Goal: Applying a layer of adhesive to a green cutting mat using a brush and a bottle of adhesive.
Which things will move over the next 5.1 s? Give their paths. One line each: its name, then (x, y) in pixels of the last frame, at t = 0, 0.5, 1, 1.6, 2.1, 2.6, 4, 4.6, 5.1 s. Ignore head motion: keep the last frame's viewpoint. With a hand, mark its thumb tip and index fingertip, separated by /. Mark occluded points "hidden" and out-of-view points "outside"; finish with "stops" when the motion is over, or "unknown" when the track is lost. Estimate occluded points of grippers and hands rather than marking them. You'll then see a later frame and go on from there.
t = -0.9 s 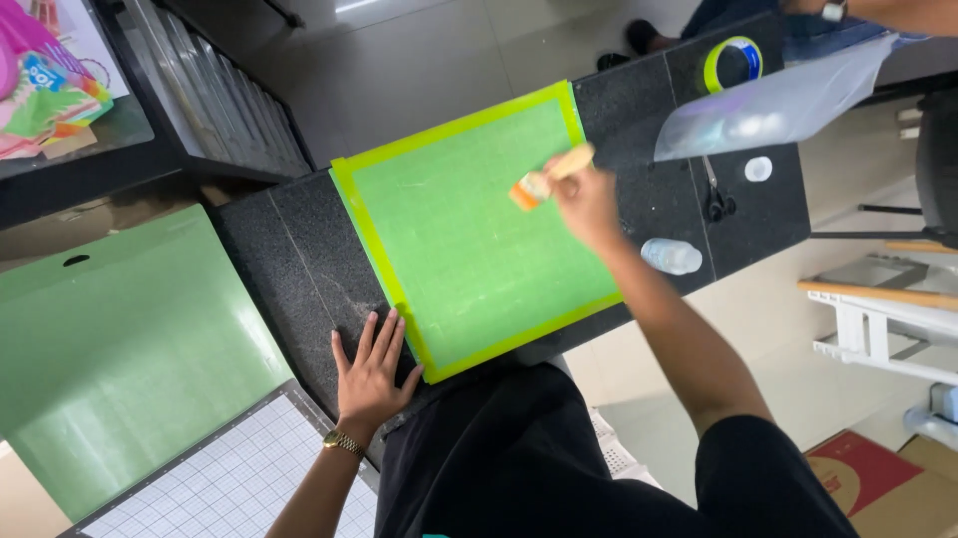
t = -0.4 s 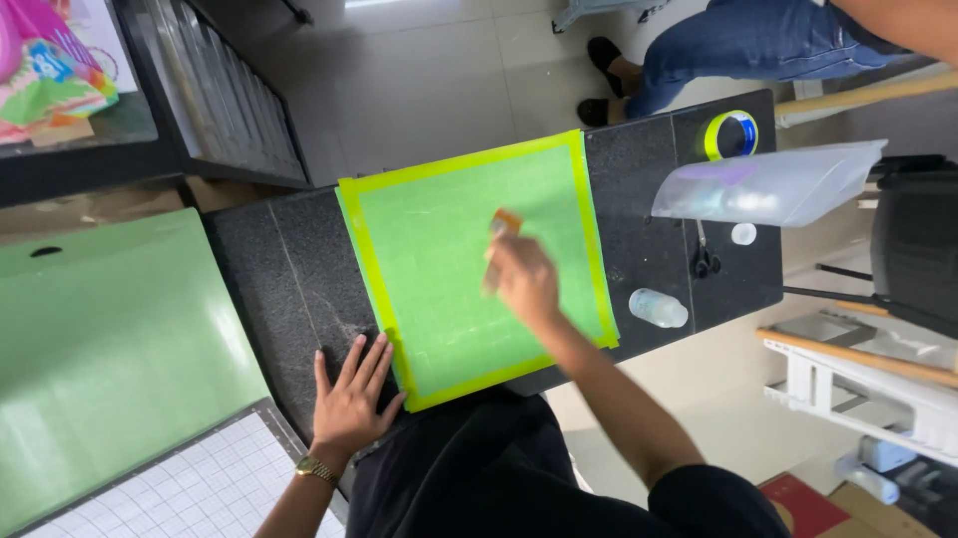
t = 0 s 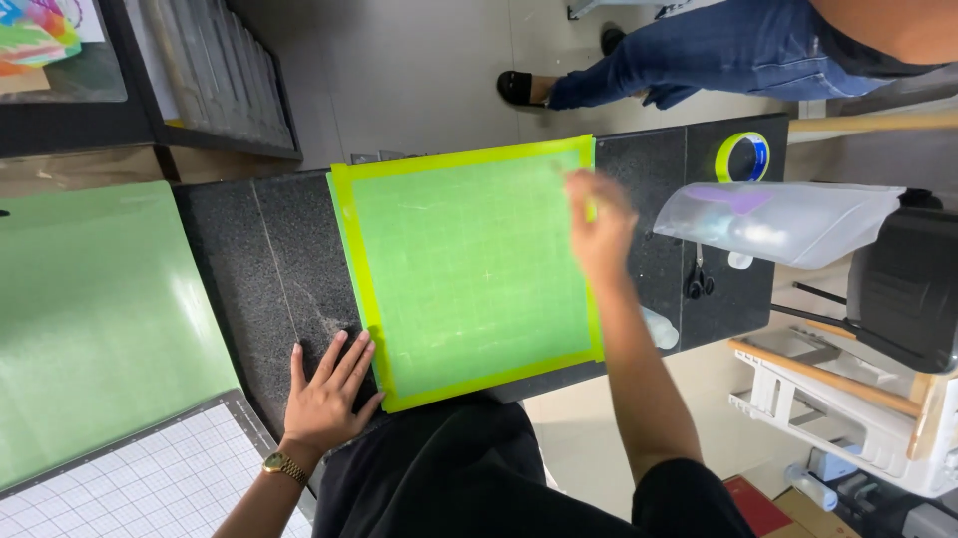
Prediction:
wooden-handled paintbrush with orange bristles: (581, 191) (547, 306) (406, 298) (381, 202) (429, 409) (383, 193) (556, 190) (494, 308) (445, 372)
right hand: (578, 187)/(568, 190) (535, 306)/(532, 303) (411, 305)/(396, 293) (383, 202)/(376, 211) (419, 412)/(412, 418) (360, 196)/(363, 200) (554, 184)/(556, 181) (492, 308)/(486, 314) (436, 370)/(425, 366)

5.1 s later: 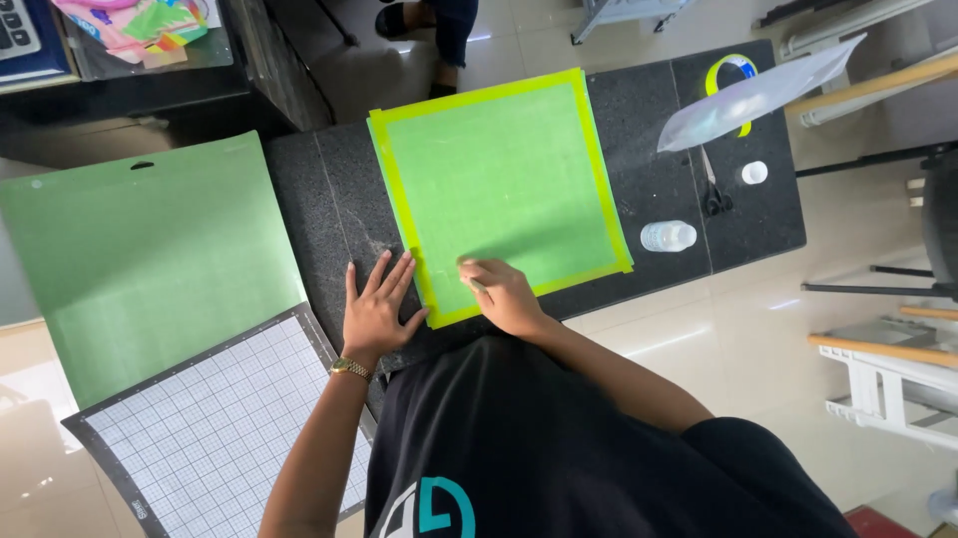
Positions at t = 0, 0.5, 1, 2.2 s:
wooden-handled paintbrush with orange bristles: (474, 279) (561, 257) (600, 243) (460, 300)
right hand: (467, 279)/(457, 275) (557, 250)/(554, 250) (596, 241)/(598, 236) (451, 304)/(448, 300)

